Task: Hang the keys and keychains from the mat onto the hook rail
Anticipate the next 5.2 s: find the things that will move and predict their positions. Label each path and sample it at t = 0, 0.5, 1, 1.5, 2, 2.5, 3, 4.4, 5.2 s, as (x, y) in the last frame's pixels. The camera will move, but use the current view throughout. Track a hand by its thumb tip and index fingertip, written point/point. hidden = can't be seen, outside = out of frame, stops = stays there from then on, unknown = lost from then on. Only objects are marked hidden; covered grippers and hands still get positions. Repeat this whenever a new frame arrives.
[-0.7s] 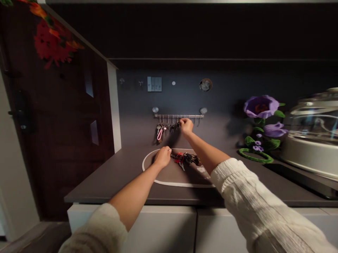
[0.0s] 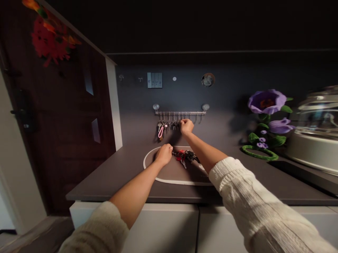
small silver key set: hidden hidden hidden hidden (173, 154) (173, 154) (171, 145) (173, 146) (177, 150)
right hand: (182, 121)/(180, 121) (183, 124)/(181, 124) (182, 137)/(181, 138) (181, 148)/(179, 149) (180, 149)/(178, 149) (180, 148)/(178, 149) (179, 149)/(177, 149) (178, 147)/(176, 146) (179, 144)/(178, 145)

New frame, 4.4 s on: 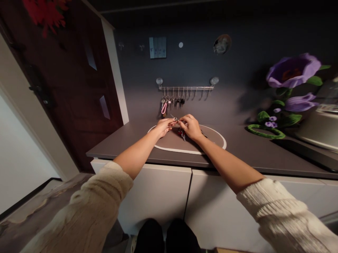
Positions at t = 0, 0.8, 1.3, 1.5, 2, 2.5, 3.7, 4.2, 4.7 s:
small silver key set: (175, 121) (179, 125) (179, 122) (179, 123) (187, 112) hidden hidden (186, 103) (186, 103)
left hand: (174, 119)/(175, 120) (178, 121)/(180, 122) (178, 118)/(178, 120) (178, 118)/(179, 119) (178, 122)/(178, 124) (178, 123)/(178, 127) (178, 123)/(178, 127) (177, 125)/(178, 127) (177, 128)/(179, 130)
right hand: (180, 122)/(178, 122) (182, 119)/(180, 120) (180, 119)/(180, 121) (181, 118)/(181, 120) (189, 106)/(190, 109) unknown

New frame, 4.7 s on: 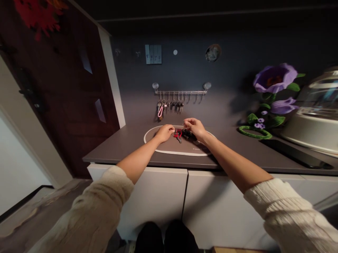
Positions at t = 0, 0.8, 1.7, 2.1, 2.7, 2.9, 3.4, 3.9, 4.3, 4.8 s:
keys on red keychain: (178, 135) (178, 135) (175, 131) (174, 130) (176, 130) (177, 131) (177, 129) (177, 130) (179, 128) (186, 120)
left hand: (174, 130)/(175, 132) (175, 135)/(176, 136) (173, 125)/(176, 126) (174, 122)/(174, 121) (178, 124)/(176, 121) (178, 125)/(176, 122) (175, 123)/(175, 120) (177, 124)/(176, 121) (177, 122)/(174, 119) (174, 126)/(175, 128)
right hand: (184, 122)/(184, 122) (185, 130)/(182, 131) (185, 129)/(182, 129) (182, 127)/(180, 126) (177, 126)/(178, 123) (180, 124)/(180, 125) (185, 125)/(183, 122) (178, 124)/(175, 128) (178, 125)/(178, 128) (184, 115)/(184, 119)

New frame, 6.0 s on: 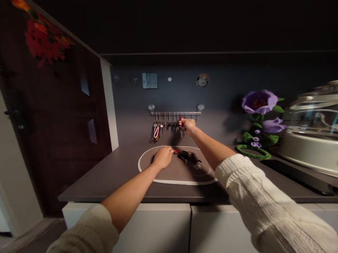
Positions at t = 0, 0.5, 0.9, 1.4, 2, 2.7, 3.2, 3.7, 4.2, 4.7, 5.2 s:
keys with dark strap fob: (187, 157) (187, 157) (187, 157) (187, 157) (187, 157) (187, 157) (184, 157) (183, 154) (183, 151) (183, 150) (188, 148)
left hand: (172, 150)/(173, 154) (173, 150)/(173, 154) (172, 150)/(173, 154) (172, 150)/(172, 154) (170, 150)/(172, 151) (180, 152)/(179, 154) (176, 149)/(177, 151) (175, 145)/(177, 146) (175, 141)/(177, 143) stops
right hand: (180, 118)/(181, 120) (181, 121)/(182, 122) (182, 124)/(182, 124) (182, 125)/(181, 124) (185, 137)/(185, 134) (187, 147)/(185, 148) (185, 147)/(184, 148) (184, 147)/(183, 148) (183, 145)/(181, 143) (183, 144)/(183, 145) (187, 138)/(186, 140)

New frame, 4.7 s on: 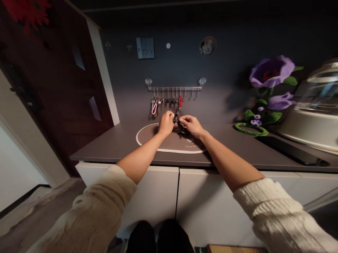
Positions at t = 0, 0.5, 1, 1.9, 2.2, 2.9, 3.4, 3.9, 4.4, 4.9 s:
keys with dark strap fob: (178, 123) (182, 121) (185, 121) (194, 109) (196, 111) (189, 108) (186, 109) stops
left hand: (172, 114)/(174, 116) (173, 114)/(175, 116) (177, 116)/(178, 117) (177, 118)/(178, 120) (176, 119)/(178, 120) (174, 119)/(175, 121) (173, 119)/(175, 121) (176, 121)/(177, 123) (179, 129)/(180, 130) (179, 131)/(180, 133)
right hand: (179, 119)/(180, 120) (184, 113)/(183, 115) (187, 109)/(185, 114) (198, 93)/(198, 98) (193, 96)/(196, 99) (186, 95)/(188, 93) (185, 98)/(188, 97) (186, 104)/(190, 100) (187, 122)/(186, 121) (185, 131)/(183, 130)

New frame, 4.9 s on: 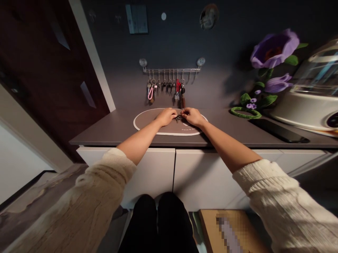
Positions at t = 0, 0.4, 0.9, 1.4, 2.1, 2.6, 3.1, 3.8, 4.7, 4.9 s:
small black key bunch: (178, 118) (178, 117) (177, 115) (177, 115) (177, 115) (179, 116) (186, 111) (195, 95) (190, 87) (189, 88)
left hand: (176, 115)/(177, 118) (175, 112)/(176, 114) (174, 109)/(175, 111) (174, 109)/(175, 111) (174, 109)/(175, 110) (179, 110)/(179, 110) (182, 112)/(181, 112) (181, 112)/(180, 113) (178, 111)/(179, 112) (178, 111)/(178, 112)
right hand: (183, 115)/(180, 114) (183, 115)/(180, 115) (182, 112)/(179, 111) (180, 114)/(175, 112) (180, 111)/(178, 111) (183, 108)/(183, 110) (190, 100)/(189, 101) (195, 86)/(195, 85) (193, 78)/(194, 78) (193, 80)/(193, 80)

